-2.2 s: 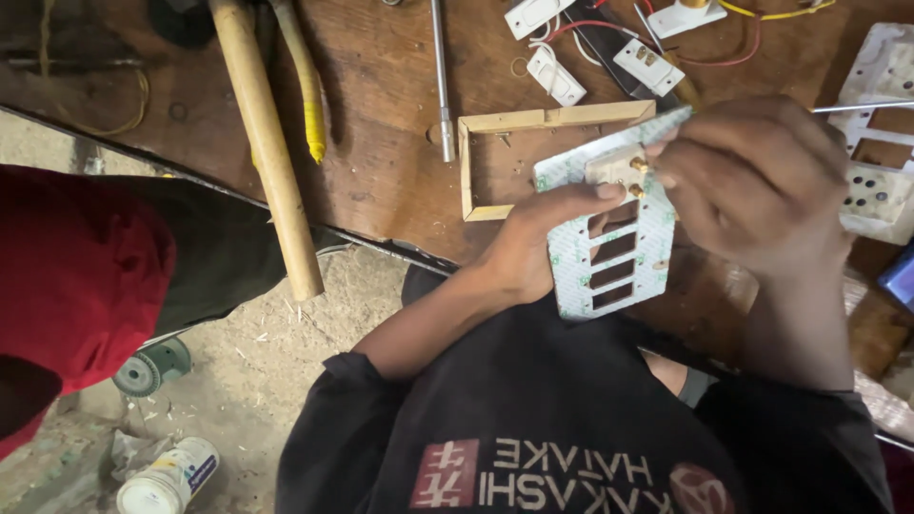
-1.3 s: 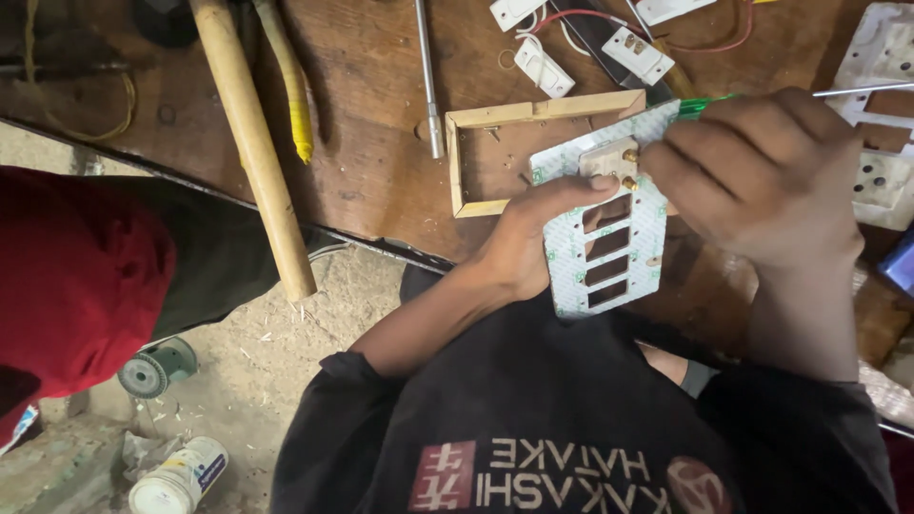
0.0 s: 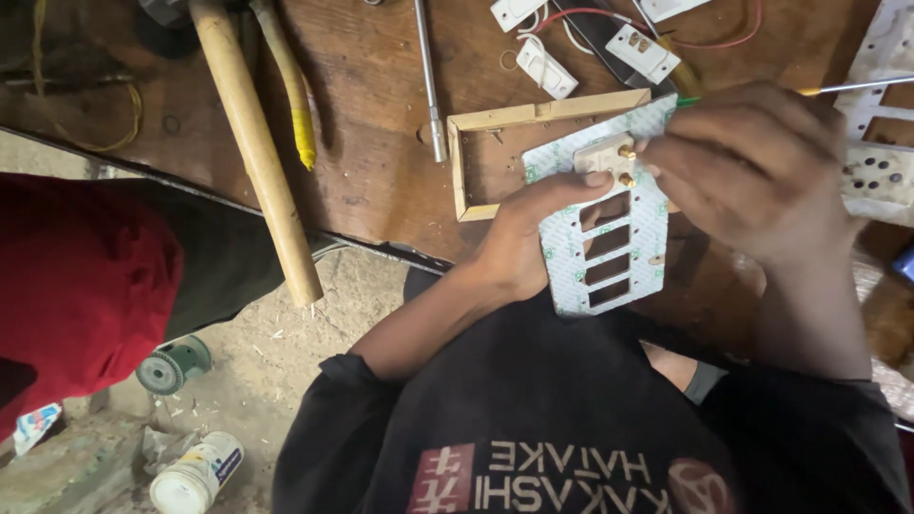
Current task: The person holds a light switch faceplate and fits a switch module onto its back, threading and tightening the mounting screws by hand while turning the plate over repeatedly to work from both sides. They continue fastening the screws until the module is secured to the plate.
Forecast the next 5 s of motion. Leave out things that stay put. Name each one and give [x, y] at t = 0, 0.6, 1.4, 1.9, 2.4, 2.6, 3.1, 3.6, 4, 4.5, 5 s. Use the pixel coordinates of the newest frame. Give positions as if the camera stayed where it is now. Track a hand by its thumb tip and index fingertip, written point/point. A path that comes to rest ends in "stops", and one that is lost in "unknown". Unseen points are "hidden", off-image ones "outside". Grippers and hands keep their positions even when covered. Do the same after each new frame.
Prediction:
left hand: [592, 180]/[598, 198] [597, 176]/[625, 179] [595, 166]/[608, 182] [565, 178]/[594, 175] [562, 184]/[591, 192] [559, 181]/[600, 178] [556, 181]/[588, 193] [574, 190]/[588, 207] [589, 190]/[586, 212] [586, 199]/[592, 227] [590, 200]/[602, 212]
right hand: [646, 153]/[654, 142] [650, 147]/[661, 144] [630, 163]/[658, 144] [616, 167]/[640, 156] [607, 161]/[628, 143] [595, 167]/[612, 157] [602, 166]/[612, 156] [620, 182]/[635, 150] [655, 170]/[650, 148] [651, 193]/[662, 171] [642, 168]/[660, 163]

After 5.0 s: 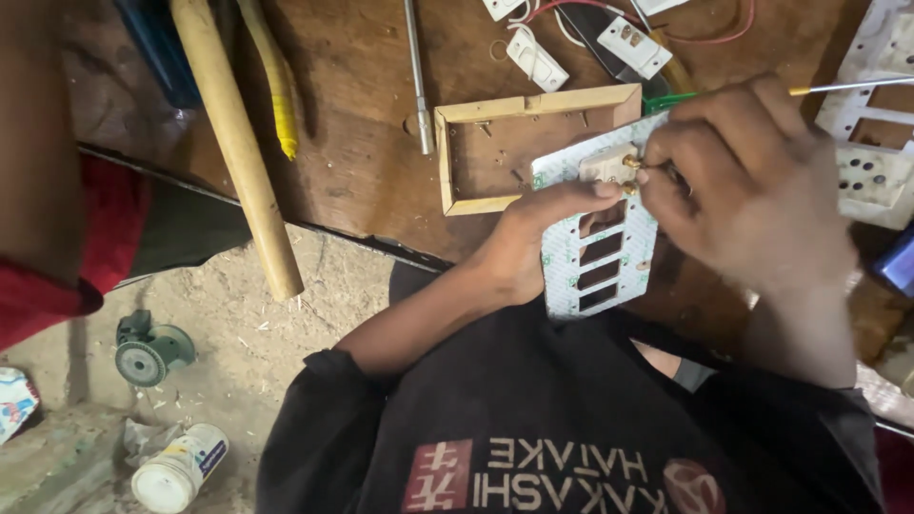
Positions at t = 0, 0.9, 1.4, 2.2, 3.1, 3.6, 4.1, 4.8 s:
left hand: [593, 194]/[604, 207] [610, 192]/[653, 187] [590, 182]/[602, 197] [591, 177]/[611, 189] stops
right hand: [648, 164]/[668, 159] [645, 151]/[663, 145] [636, 165]/[685, 126] [635, 146]/[661, 119] [670, 157]/[678, 131] [645, 170]/[647, 106] [645, 161]/[686, 117] [641, 153]/[647, 104]

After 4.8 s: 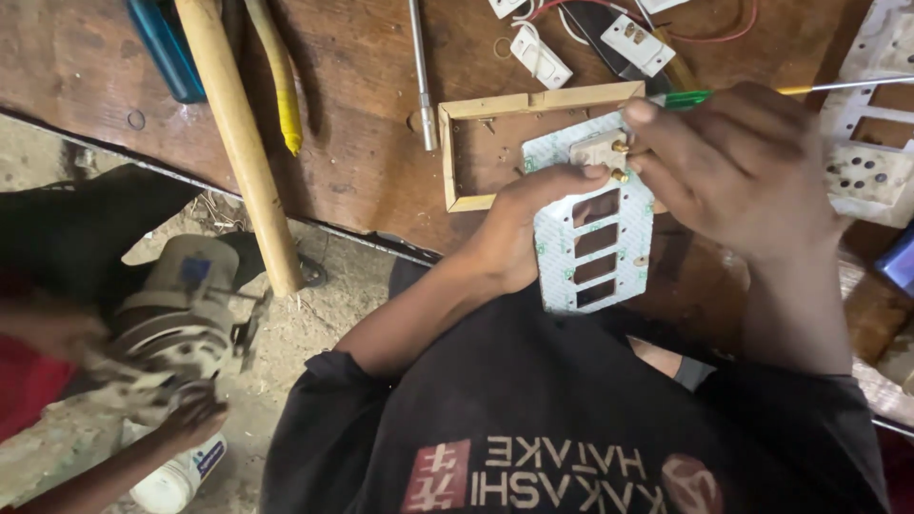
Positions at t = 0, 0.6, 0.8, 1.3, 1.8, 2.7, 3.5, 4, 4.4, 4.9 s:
small white switch module: [637, 44] [637, 44] [637, 44] [637, 44] [637, 44] [637, 44] [681, 46] [591, 119] [586, 138] [570, 137]
left hand: [587, 174]/[607, 191] [585, 176]/[599, 194] [593, 178]/[609, 197] [584, 176]/[601, 192] [543, 142]/[600, 140] [497, 180]/[488, 129] [488, 167]/[469, 80] [538, 149]/[530, 73] [550, 158]/[540, 89] [538, 153]/[552, 113]
right hand: [634, 153]/[640, 103] [650, 147]/[683, 96] [643, 178]/[661, 95] [639, 153]/[666, 102] [663, 138]/[656, 99] [578, 165]/[566, 107] [677, 68]/[692, 14] [654, 109]/[650, 78] [667, 111]/[651, 97] [624, 143]/[619, 104]

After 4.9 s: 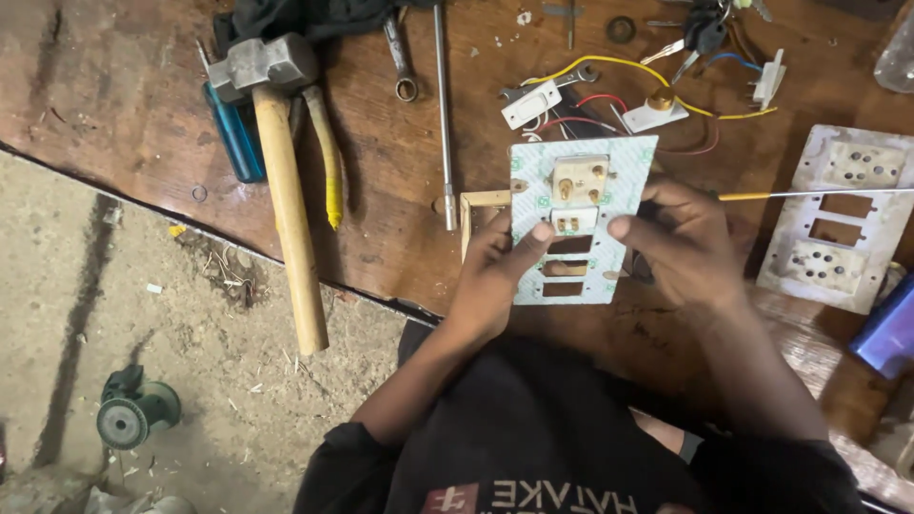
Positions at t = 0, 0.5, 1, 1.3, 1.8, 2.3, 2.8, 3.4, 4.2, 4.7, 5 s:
small white switch module: [574, 221] [581, 227] [434, 180] [429, 176] [446, 176] [508, 194] [537, 206] [566, 227] [569, 231] [561, 232] [559, 232]
left hand: [550, 231]/[559, 202] [574, 245]/[563, 189] [445, 193]/[425, 159] [441, 194]/[430, 165] [457, 191]/[436, 155] [513, 210]/[500, 174] [536, 225]/[535, 193] [561, 245]/[566, 209] [564, 251]/[568, 220] [561, 248]/[560, 211] [558, 249]/[558, 214]
right hand: [618, 228]/[613, 199] [623, 224]/[621, 204] [734, 123]/[726, 114] [682, 158]/[683, 130] [628, 216]/[617, 198] [624, 217]/[616, 210] [631, 232]/[611, 194] [635, 222]/[629, 210] [622, 215]/[618, 193] [615, 219]/[614, 194] [614, 221]/[609, 193]

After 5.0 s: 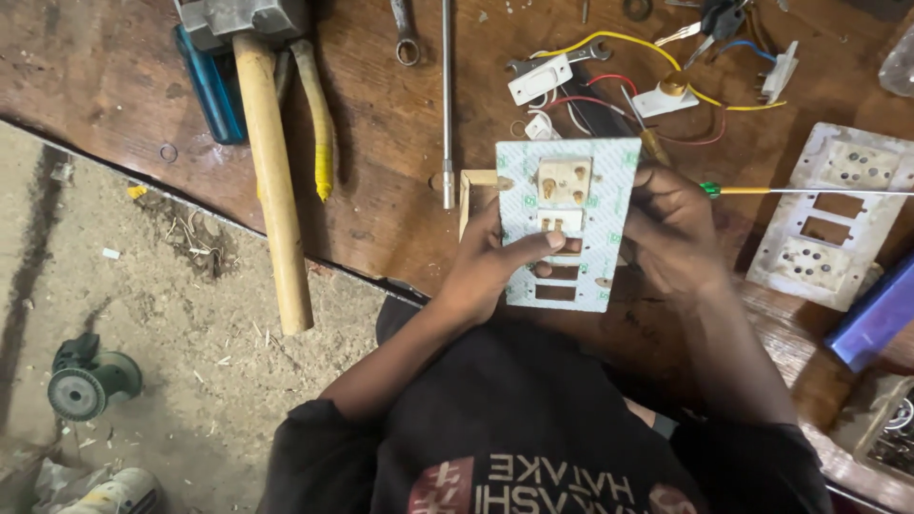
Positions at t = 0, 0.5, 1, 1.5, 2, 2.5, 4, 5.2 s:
small white switch module: [560, 221] [572, 233] [566, 228] [568, 234] [546, 227] [546, 227] [373, 164] [527, 165]
left hand: [558, 240]/[559, 202] [566, 251]/[565, 200] [560, 246]/[558, 204] [563, 251]/[559, 206] [558, 242]/[559, 221] [552, 238]/[551, 219] [403, 181]/[386, 146] [538, 189]/[533, 148]
right hand: [614, 212]/[611, 183] [617, 218]/[609, 185] [598, 221]/[586, 183] [626, 236]/[599, 195] [587, 222]/[579, 208] [579, 220]/[606, 196] [602, 213]/[588, 199] [715, 138]/[727, 140]

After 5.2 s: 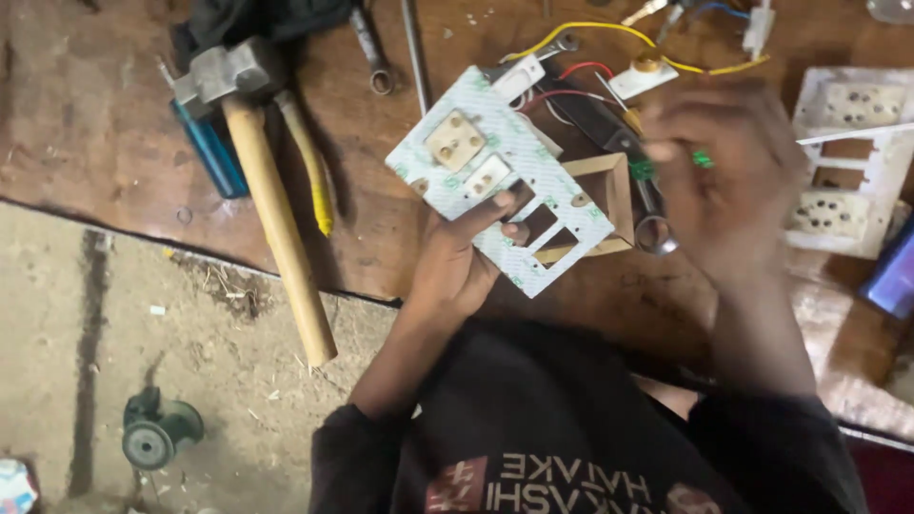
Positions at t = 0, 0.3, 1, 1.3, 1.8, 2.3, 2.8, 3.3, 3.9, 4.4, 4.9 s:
small white switch module: [488, 177] [527, 179] [521, 183] [514, 186] [520, 190] [523, 192] [518, 197] [532, 200] [537, 206] stops
left hand: [502, 198]/[492, 159] [540, 204]/[531, 157] [539, 209]/[525, 171] [533, 209]/[529, 168] [536, 212]/[524, 168] [540, 217]/[530, 175] [536, 220]/[528, 179] [547, 226]/[540, 181] [552, 231]/[548, 192] [554, 227]/[546, 189] [548, 228]/[546, 205]
right hand: [652, 122]/[660, 124] [568, 157]/[567, 148] [547, 173]/[559, 157] [546, 187]/[556, 140] [548, 161]/[543, 153] [545, 172]/[545, 163] [537, 184]/[538, 172] [567, 186]/[563, 178] [576, 191]/[579, 176] [568, 191]/[566, 180] [558, 197]/[577, 176]

